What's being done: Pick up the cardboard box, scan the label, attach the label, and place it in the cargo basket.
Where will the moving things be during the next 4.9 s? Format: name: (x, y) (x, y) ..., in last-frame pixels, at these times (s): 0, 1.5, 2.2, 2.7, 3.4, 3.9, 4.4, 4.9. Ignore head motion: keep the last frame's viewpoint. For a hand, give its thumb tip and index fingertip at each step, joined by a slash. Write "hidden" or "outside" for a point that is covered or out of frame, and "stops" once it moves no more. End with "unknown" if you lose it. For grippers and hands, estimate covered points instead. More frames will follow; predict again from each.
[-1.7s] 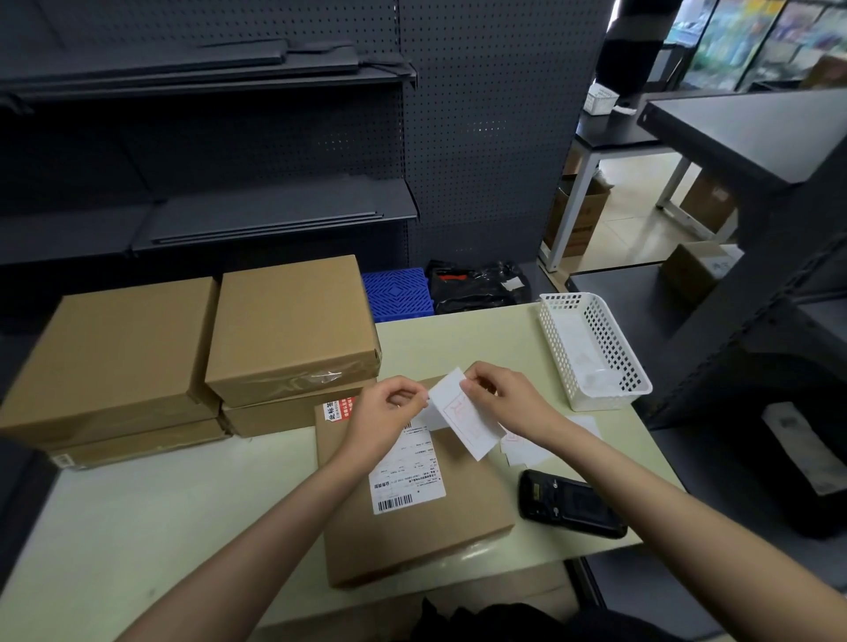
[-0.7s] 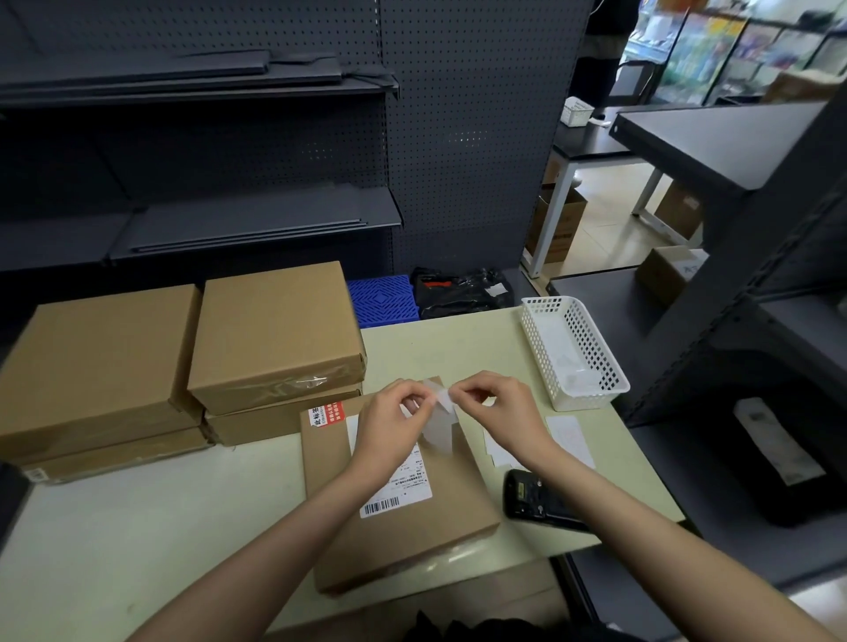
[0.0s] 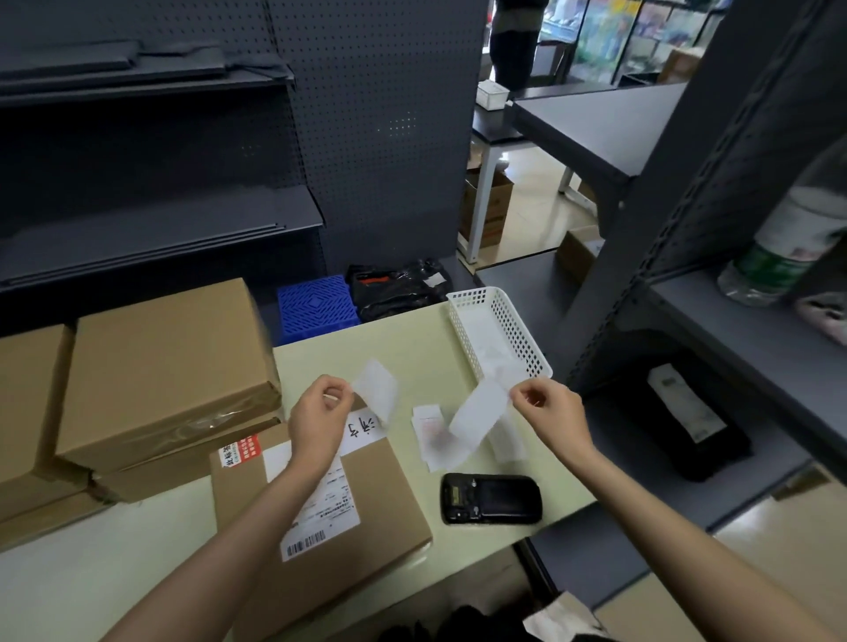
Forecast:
cardboard box with red sticker and handwritten note: (322, 519) (322, 519) (322, 519) (322, 519) (322, 519) (322, 519) (323, 507) (241, 564)
white label with faint red stamp: (375, 390) (421, 406) (306, 419) (303, 425) (302, 428) hidden hidden hidden
left hand: (348, 389)/(351, 391) (418, 400)/(420, 407) (276, 437)/(280, 443) (264, 425)/(267, 435) (274, 451)/(277, 429) (257, 458)/(249, 435) (229, 538)/(228, 522) outside
right hand: (515, 396)/(512, 402) (425, 409)/(432, 404) (334, 408)/(342, 412) (333, 417)/(343, 423) (326, 437)/(315, 409) (346, 427)/(337, 399) (389, 450)/(378, 437) (329, 456)/(312, 442)

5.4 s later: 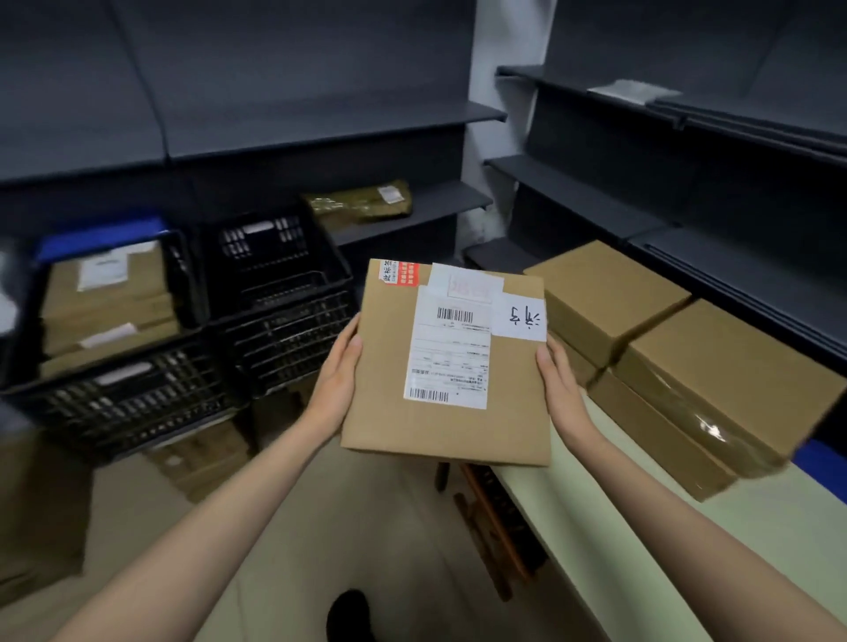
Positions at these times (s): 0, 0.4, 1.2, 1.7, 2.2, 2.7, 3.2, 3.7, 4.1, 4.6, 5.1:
cardboard box with red sticker and handwritten note: (450, 359) (302, 292) (268, 244) (262, 240) (266, 257) (276, 256) (277, 262) (276, 254) (263, 256) (263, 256) hidden
left hand: (359, 333)/(364, 311) (205, 275)/(209, 260) (192, 196)/(175, 177) (206, 175)/(211, 177) (238, 211)/(236, 207) (253, 234)/(248, 219) (251, 244)/(246, 226) (251, 225)/(251, 213) (298, 201)/(300, 195) (391, 229)/(397, 221) (520, 294)/(530, 286)
right hand: (541, 347)/(536, 332) (366, 262)/(361, 261) (298, 196)/(300, 191) (287, 188)/(285, 182) (272, 203)/(272, 189) (282, 229)/(279, 206) (280, 239)/(278, 214) (284, 222)/(282, 208) (314, 202)/(311, 191) (410, 235)/(413, 222) (548, 315)/(561, 303)

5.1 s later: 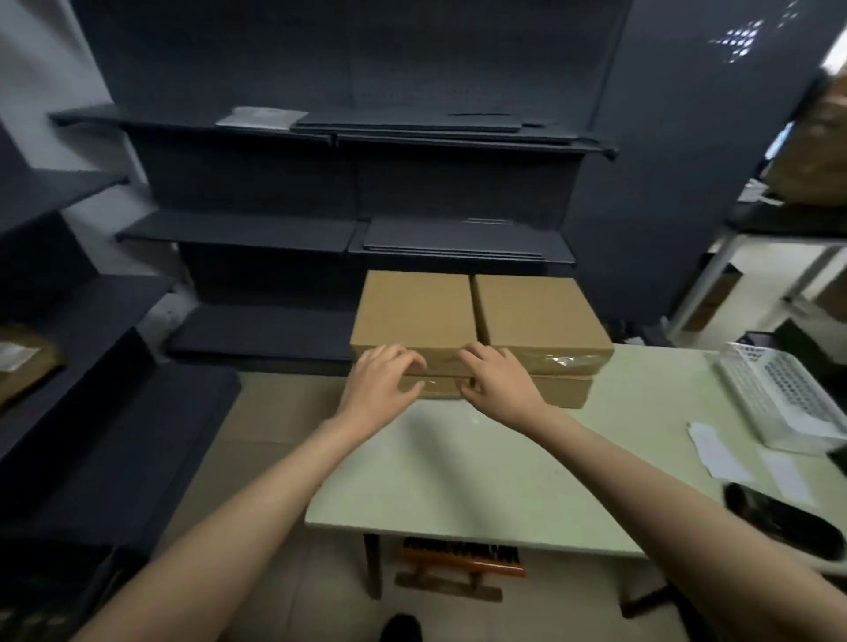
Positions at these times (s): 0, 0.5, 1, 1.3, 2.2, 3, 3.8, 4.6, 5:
plain cardboard box with shipping label: (540, 322) (540, 322) (532, 322) (529, 327) (570, 330) (605, 456) (564, 432) (636, 468) (625, 469)
left hand: (423, 381)/(422, 366) (504, 313)/(502, 302) (507, 303)/(483, 287) (505, 308)/(475, 297) (533, 314)/(514, 298) (569, 437)/(545, 409) (605, 419)/(573, 373) (589, 461)/(562, 436) (587, 456)/(553, 433)
right hand: (463, 380)/(455, 359) (562, 327)/(555, 311) (584, 310)/(589, 292) (579, 317)/(591, 305) (631, 329)/(646, 311) (686, 469)/(691, 449) (594, 395)/(591, 374) (731, 440)/(727, 439) (719, 451)/(704, 458)

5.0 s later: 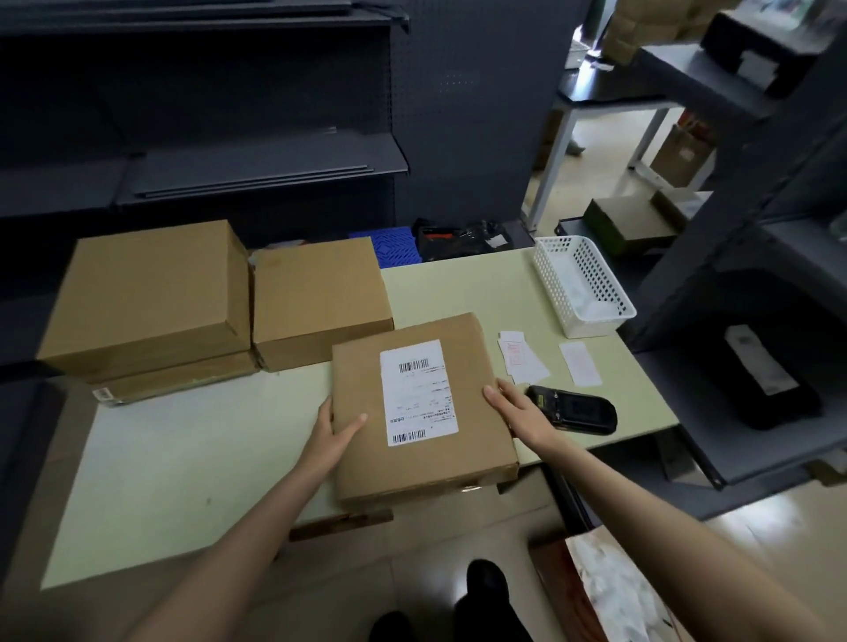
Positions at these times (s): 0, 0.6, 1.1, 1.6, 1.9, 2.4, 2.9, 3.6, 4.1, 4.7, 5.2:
plain cardboard box with shipping label: (421, 408) (431, 402) (452, 399) (407, 390) (381, 392) (365, 403) (376, 404) (432, 398) (444, 390) stops
black handheld scanner: (572, 410) (582, 406) (576, 408) (551, 393) (516, 384) (483, 419) (518, 412) (558, 408) (568, 409) stops
white label with red stamp: (520, 357) (520, 357) (520, 357) (520, 357) (520, 357) (520, 357) (520, 357) (520, 357) (519, 350) (516, 348) (496, 287)
left hand: (365, 414)/(339, 393) (378, 400)/(340, 376) (405, 402)/(360, 377) (360, 404)/(305, 377) (329, 408)/(273, 369) (317, 419)/(256, 377) (326, 413)/(274, 380) (387, 406)/(350, 390) (400, 394)/(363, 380) (401, 397)/(366, 373) (450, 296)/(442, 285)
right hand: (480, 381)/(488, 379) (537, 411)/(535, 382) (564, 432)/(561, 388) (531, 406)/(549, 379) (498, 388)/(523, 378) (459, 425)/(486, 407) (498, 429)/(522, 386) (546, 429)/(559, 393) (521, 349)/(526, 331) (515, 331)/(517, 330) (513, 265)/(515, 269)

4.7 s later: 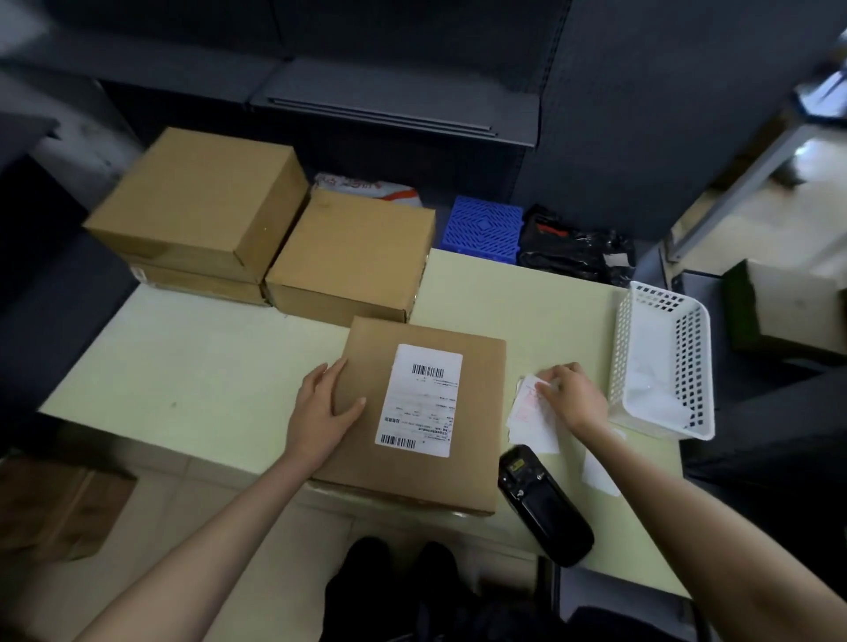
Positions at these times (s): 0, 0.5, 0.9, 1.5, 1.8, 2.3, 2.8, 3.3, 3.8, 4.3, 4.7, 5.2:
white label with red stamp: (532, 401) (516, 329) (441, 301) (424, 311) (429, 307) (450, 319) (444, 322) (467, 305) (539, 313) (537, 358) (474, 325) (431, 328)
translucent label backing paper: hidden hidden hidden hidden hidden hidden hidden (522, 326) (649, 389) (660, 397) hidden hidden
left hand: (363, 399)/(343, 358) (445, 320)/(447, 302) (452, 269)/(453, 280) (442, 282)/(441, 286) (442, 280)/(442, 270) (448, 300)/(451, 312) (445, 305)/(450, 318) (441, 291)/(446, 293) (505, 297)/(508, 300) (519, 315)/(526, 319) (455, 314)/(456, 307) (400, 314)/(399, 316)
right hand: (540, 382)/(545, 382) (549, 313)/(549, 318) (467, 285)/(467, 288) (460, 296)/(450, 300) (461, 300)/(451, 303) (458, 306)/(451, 308) (450, 312)/(445, 315) (556, 338)/(550, 343) (673, 393)/(665, 398) (683, 376)/(675, 401) (531, 364)/(519, 376) (456, 329)/(456, 341)

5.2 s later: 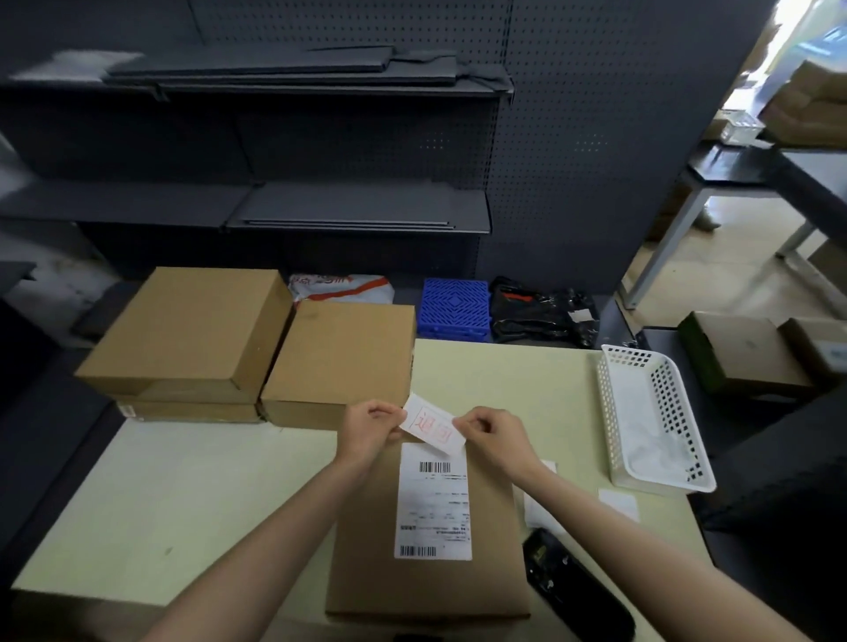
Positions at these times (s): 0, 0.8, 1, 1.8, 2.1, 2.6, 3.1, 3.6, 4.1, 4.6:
plain cardboard box with shipping label: (427, 523) (427, 523) (427, 523) (427, 523) (429, 519) (354, 525) outside outside outside outside
white label with red stamp: (433, 425) (418, 437) (414, 437) outside stops
left hand: (401, 416)/(401, 418) (386, 428)/(378, 406) (397, 443)/(395, 408) (366, 473)/(342, 437) (352, 503)/(350, 487) (235, 553)/(232, 540) outside unknown
right hand: (456, 422)/(459, 435) (445, 437)/(450, 422) (429, 458)/(431, 421) (487, 482)/(499, 441) (508, 506)/(509, 487) (442, 468)/(438, 447) (137, 497)/(145, 471) outside outside outside

